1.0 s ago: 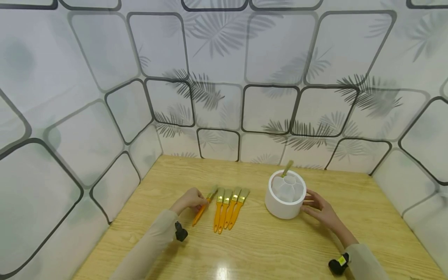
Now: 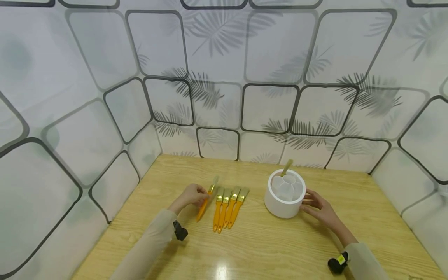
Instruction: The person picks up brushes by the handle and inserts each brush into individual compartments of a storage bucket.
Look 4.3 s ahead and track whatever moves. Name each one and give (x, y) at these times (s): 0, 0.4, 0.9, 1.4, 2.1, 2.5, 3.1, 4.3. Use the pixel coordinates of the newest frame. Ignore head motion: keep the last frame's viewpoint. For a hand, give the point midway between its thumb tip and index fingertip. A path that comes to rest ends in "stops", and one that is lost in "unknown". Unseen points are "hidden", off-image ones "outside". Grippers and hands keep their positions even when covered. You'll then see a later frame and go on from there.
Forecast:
orange-handled paintbrush: (207, 200) (208, 198) (210, 195) (212, 192) (216, 188) (218, 186) (223, 186) (233, 184)
left hand: (208, 196) (210, 194) (212, 192) (213, 189) (217, 187) (219, 186) (223, 185) (234, 184)

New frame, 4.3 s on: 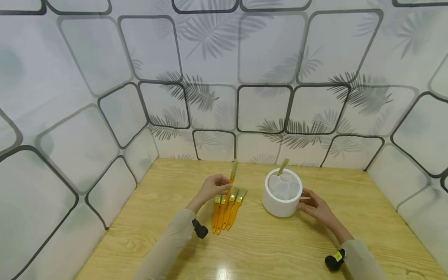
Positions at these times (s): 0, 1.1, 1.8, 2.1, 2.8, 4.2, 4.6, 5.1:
orange-handled paintbrush: (230, 185) (238, 181) (242, 179) (243, 178) (248, 174) (255, 171) (257, 169) (260, 167)
left hand: (231, 185) (239, 182) (243, 181) (243, 180) (248, 177) (255, 173) (257, 172) (259, 170)

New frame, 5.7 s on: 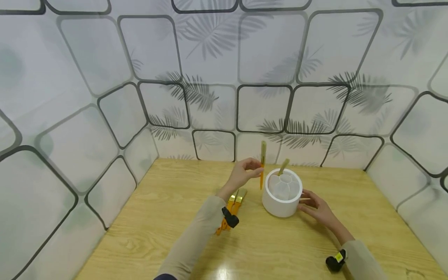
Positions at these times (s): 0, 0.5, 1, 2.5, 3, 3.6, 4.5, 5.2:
orange-handled paintbrush: (262, 165) (267, 164) (269, 163) (273, 171) (273, 174) stops
left hand: (262, 168) (266, 167) (269, 165) (272, 173) (272, 176) (272, 175) (266, 176) (260, 176)

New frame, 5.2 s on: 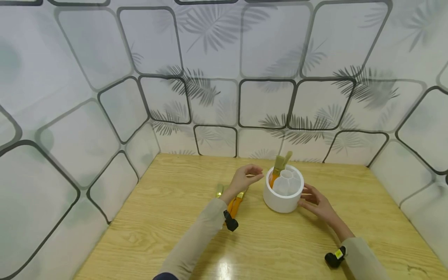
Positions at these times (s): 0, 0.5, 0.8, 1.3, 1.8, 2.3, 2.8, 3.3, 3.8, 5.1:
left hand: (262, 173) (257, 173) (254, 174) (247, 174) (241, 176) (240, 178) (236, 179) (232, 181) (230, 182) (224, 186)

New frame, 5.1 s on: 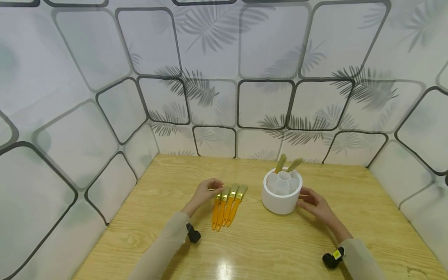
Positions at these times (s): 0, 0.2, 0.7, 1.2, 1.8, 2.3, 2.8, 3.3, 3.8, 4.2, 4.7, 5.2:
left hand: (223, 187) (222, 187) (218, 188) (215, 191) (213, 196) (214, 201) (216, 203) (216, 204) (215, 205) (216, 206) (215, 205) (212, 204)

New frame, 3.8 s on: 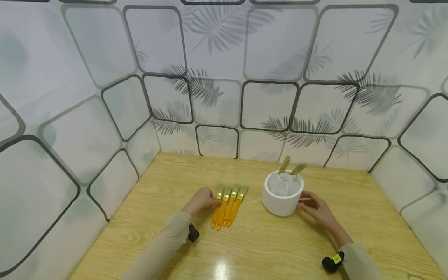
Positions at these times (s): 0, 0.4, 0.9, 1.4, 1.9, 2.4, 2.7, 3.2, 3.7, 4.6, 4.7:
orange-handled paintbrush: (217, 207) (216, 206) (216, 206) (214, 205) (213, 205) (212, 203) (213, 200) (214, 196) (216, 193) (221, 188) (222, 187)
left hand: (217, 205) (218, 205) (216, 205) (213, 203) (212, 203) (212, 202) (212, 199) (215, 194) (218, 190) (223, 186) (223, 186)

